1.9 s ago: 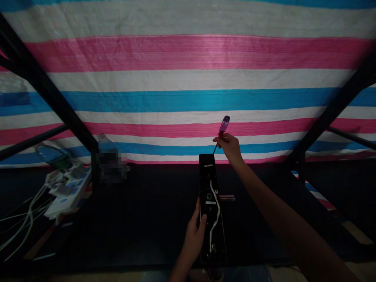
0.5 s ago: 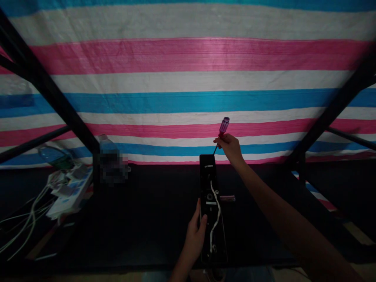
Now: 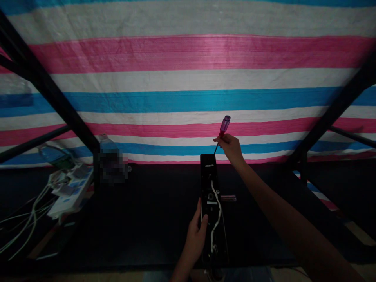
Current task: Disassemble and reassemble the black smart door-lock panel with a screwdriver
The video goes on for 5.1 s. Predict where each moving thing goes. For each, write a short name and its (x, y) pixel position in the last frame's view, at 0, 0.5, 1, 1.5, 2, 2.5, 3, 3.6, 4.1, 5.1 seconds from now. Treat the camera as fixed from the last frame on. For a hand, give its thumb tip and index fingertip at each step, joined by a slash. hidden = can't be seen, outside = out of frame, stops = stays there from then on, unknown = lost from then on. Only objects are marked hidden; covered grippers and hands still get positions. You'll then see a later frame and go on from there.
purple-handled screwdriver: (222, 134) (224, 137) (223, 134) (233, 135) (243, 178) (244, 194) (257, 205) (251, 203) stops
right hand: (216, 138)/(216, 140) (216, 141)/(217, 144) (219, 139)/(215, 139) (227, 139)/(224, 140) (242, 178)/(241, 177) (243, 195)/(239, 194) (253, 203)/(253, 210) (248, 204)/(250, 206) stops

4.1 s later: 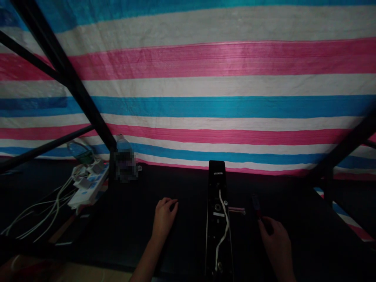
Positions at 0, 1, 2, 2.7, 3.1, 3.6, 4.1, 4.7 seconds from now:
purple-handled screwdriver: (260, 219) (260, 219) (260, 217) (259, 213) (275, 206) stops
black smart door-lock body: (219, 219) (219, 219) (219, 219) (219, 219) (219, 219) (211, 217) (219, 219) (219, 218)
black lock back plate: (219, 215) (219, 215) (219, 215) (219, 215) (219, 213) (228, 227) (280, 229) (256, 234)
left hand: (177, 202)/(179, 201) (176, 201)/(177, 201) (176, 202)/(177, 200) (189, 210)/(190, 205) (208, 218)/(209, 206) (209, 221)/(209, 207) stops
right hand: (259, 219)/(262, 219) (261, 219)/(262, 219) (262, 218)/(262, 219) (258, 208)/(256, 205) (217, 185)/(213, 179) (225, 206)/(219, 200) (274, 229)/(268, 206) (249, 205)/(246, 199)

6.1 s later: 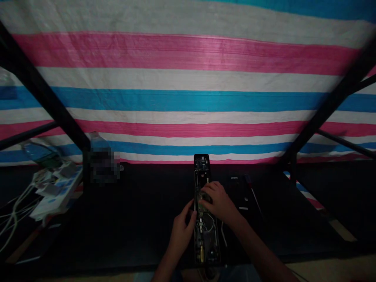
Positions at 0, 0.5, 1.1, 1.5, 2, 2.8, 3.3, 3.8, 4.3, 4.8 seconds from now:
left hand: (196, 211)/(196, 200) (196, 211)/(195, 200) (203, 198)/(205, 193) (226, 225)/(230, 218) (236, 215)/(238, 213) (228, 212)/(231, 212) (231, 219)/(230, 216) (231, 219)/(230, 215) (233, 226)/(231, 226) (231, 220)/(228, 217)
right hand: (201, 199)/(199, 193) (212, 197)/(208, 191) (225, 218)/(222, 212) (230, 213)/(227, 207) (238, 215)/(234, 207) (236, 211)/(232, 207) (232, 221)/(226, 212) (235, 219)/(228, 211) (240, 229)/(233, 225) (233, 216)/(229, 210)

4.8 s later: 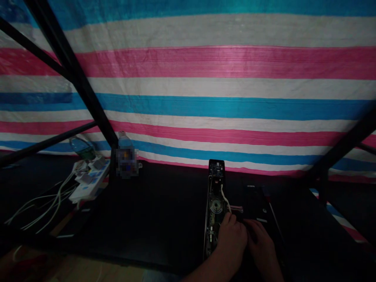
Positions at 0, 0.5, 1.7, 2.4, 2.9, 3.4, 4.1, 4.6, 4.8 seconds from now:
left hand: (245, 234)/(242, 230) (247, 230)/(246, 224) (247, 229)/(245, 225) (247, 231)/(245, 227) (249, 233)/(247, 228) (199, 215)/(199, 205) (207, 221)/(205, 205) (209, 222)/(204, 205) (206, 220)/(197, 203)
right hand: (247, 230)/(243, 222) (245, 234)/(243, 224) (245, 235)/(244, 224) (245, 235)/(242, 227) (244, 235)/(243, 226) (235, 202)/(231, 201) (211, 174)/(206, 177) (203, 180)/(197, 174) (213, 188)/(212, 189)

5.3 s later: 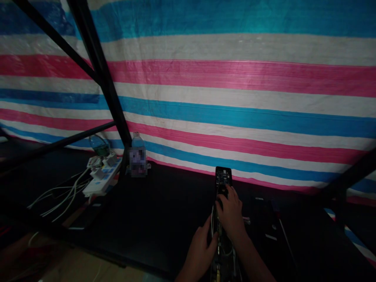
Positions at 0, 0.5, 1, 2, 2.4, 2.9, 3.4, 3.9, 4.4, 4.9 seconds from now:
white connector cable: hidden hidden hidden (249, 236) (255, 246) (256, 231) (266, 237) stops
left hand: (216, 233)/(214, 213) (216, 232)/(215, 213) (216, 233)/(214, 214) (216, 233)/(214, 214) (216, 234)/(215, 214) (216, 233)/(214, 213) (216, 232)/(214, 214) (216, 232)/(215, 215) (217, 219)/(215, 206) (213, 218)/(214, 207)
right hand: (220, 201)/(217, 197) (221, 199)/(217, 200) (211, 198)/(208, 200) (230, 187)/(227, 185) (232, 189)/(226, 185) (242, 183)/(239, 183) (248, 205)/(244, 195) (220, 224)/(222, 207) (225, 230)/(231, 214) (230, 232)/(234, 218)

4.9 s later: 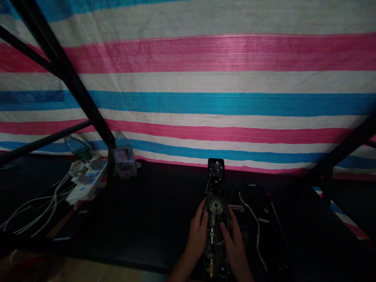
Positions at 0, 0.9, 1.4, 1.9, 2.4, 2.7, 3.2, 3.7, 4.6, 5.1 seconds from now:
left hand: (206, 211)/(207, 200) (210, 215)/(207, 200) (208, 212)/(207, 200) (203, 210)/(206, 201) (205, 212)/(202, 201) (205, 212)/(205, 203) (205, 214)/(205, 204) (205, 210)/(207, 204) stops
right hand: (224, 221)/(227, 207) (224, 224)/(227, 209) (227, 226)/(228, 210) (230, 224)/(228, 211) (232, 230)/(229, 214) (233, 231)/(230, 214) (236, 236)/(231, 215) (232, 224)/(229, 209) (229, 223)/(227, 210) (227, 223)/(227, 209)

